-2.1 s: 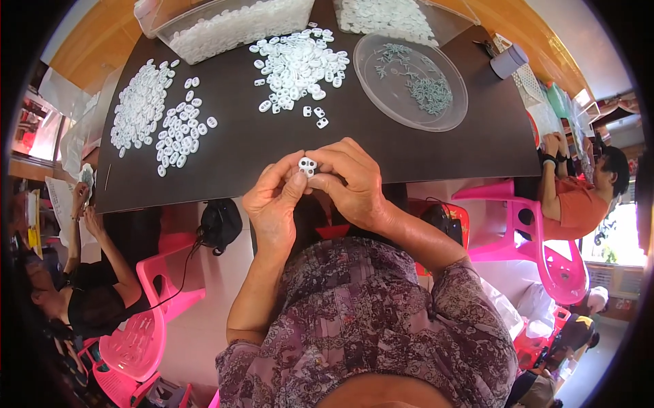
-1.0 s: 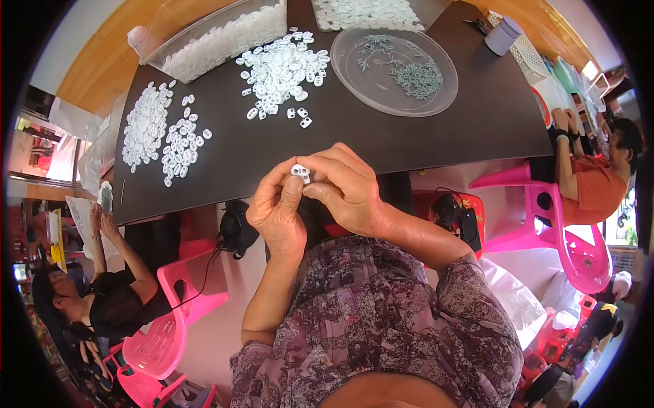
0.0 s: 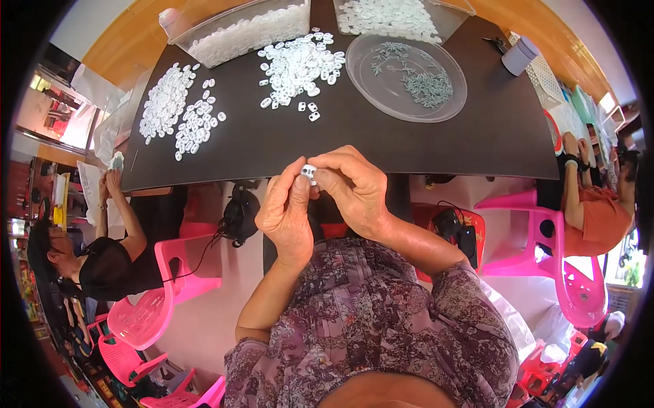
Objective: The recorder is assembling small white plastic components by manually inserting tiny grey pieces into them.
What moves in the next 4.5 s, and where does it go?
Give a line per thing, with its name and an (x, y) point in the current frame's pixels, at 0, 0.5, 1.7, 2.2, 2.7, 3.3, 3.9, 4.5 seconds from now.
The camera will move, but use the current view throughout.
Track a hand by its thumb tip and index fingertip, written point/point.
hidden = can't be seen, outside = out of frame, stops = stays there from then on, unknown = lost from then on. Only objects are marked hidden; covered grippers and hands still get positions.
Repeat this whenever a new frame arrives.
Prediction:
white plastic two-hole assembly: (309, 172) (296, 185) (266, 229) (270, 226) (279, 208) (298, 169) (283, 161) (274, 162)
left hand: (305, 178)/(301, 160) (291, 189)/(290, 170) (259, 235)/(257, 215) (264, 234)/(260, 210) (275, 215)/(273, 192) (292, 175)/(292, 157) (279, 165)/(279, 150) (265, 165)/(272, 154)
right hand: (320, 173)/(314, 163) (305, 189)/(301, 175) (278, 236)/(268, 220) (282, 232)/(271, 216) (289, 216)/(282, 198) (297, 180)/(304, 157) (283, 167)/(288, 148) (275, 165)/(275, 152)

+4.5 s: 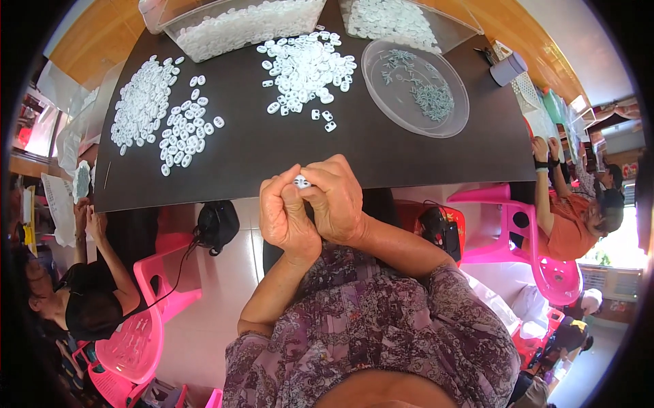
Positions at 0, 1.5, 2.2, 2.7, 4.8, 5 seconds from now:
white plastic two-hole piece: hidden hidden (303, 147) (298, 152) (308, 176) (305, 177)
left hand: (292, 185)/(296, 172) (285, 120)/(280, 116) (306, 147)/(300, 147) (303, 151)/(303, 148) (310, 178)/(311, 170) (307, 178)/(308, 172)
right hand: (302, 184)/(307, 172) outside (396, 85)/(393, 81) (399, 89)/(396, 86) (321, 177)/(321, 164) (319, 179)/(318, 166)

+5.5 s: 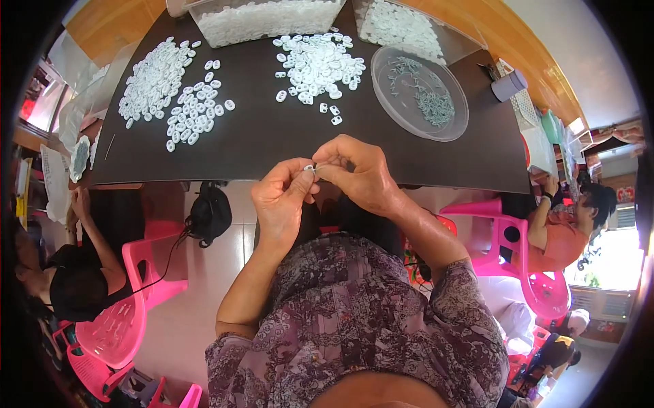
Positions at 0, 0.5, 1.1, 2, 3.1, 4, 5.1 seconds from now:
white plastic two-hole piece: (309, 168) (304, 168) (295, 168) (279, 162) (282, 154) (306, 164) (311, 165)
white oval plastic shell: (281, 96) (281, 96) (281, 96) (281, 96) (301, 129) (317, 150) (316, 159)
tiny grey spring: (315, 168) (309, 170) (302, 169) (287, 159) (290, 151) (311, 159) hidden
left hand: (310, 170)/(312, 164) (303, 170)/(307, 162) (295, 168)/(299, 162) (278, 163)/(282, 155) (280, 155)/(283, 146) (307, 164)/(309, 156) (315, 167)/(311, 149)
right hand: (319, 171)/(320, 160) (314, 170)/(313, 162) (312, 167)/(309, 162) (301, 149)/(298, 146) (306, 125)/(301, 122) (323, 148)/(320, 143) (328, 161)/(322, 154)

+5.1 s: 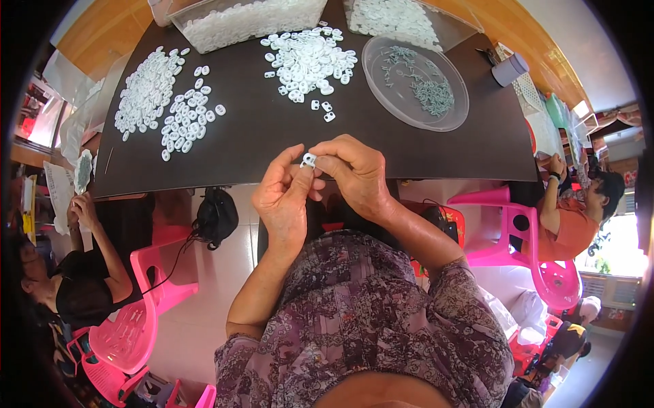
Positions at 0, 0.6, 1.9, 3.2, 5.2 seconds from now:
white plastic two-hole piece: (305, 165) (317, 166) (322, 177) (320, 185) hidden
white oval plastic shell: (310, 159) (316, 159) (326, 171) (321, 182) hidden
left hand: (308, 167)/(304, 149) (306, 161)/(308, 150) (320, 182)/(315, 161) (310, 193)/(312, 175) outside
right hand: (323, 160)/(316, 153) (324, 170)/(320, 150) (329, 184)/(332, 164) (319, 185)/(325, 175) (409, 44)/(408, 38)

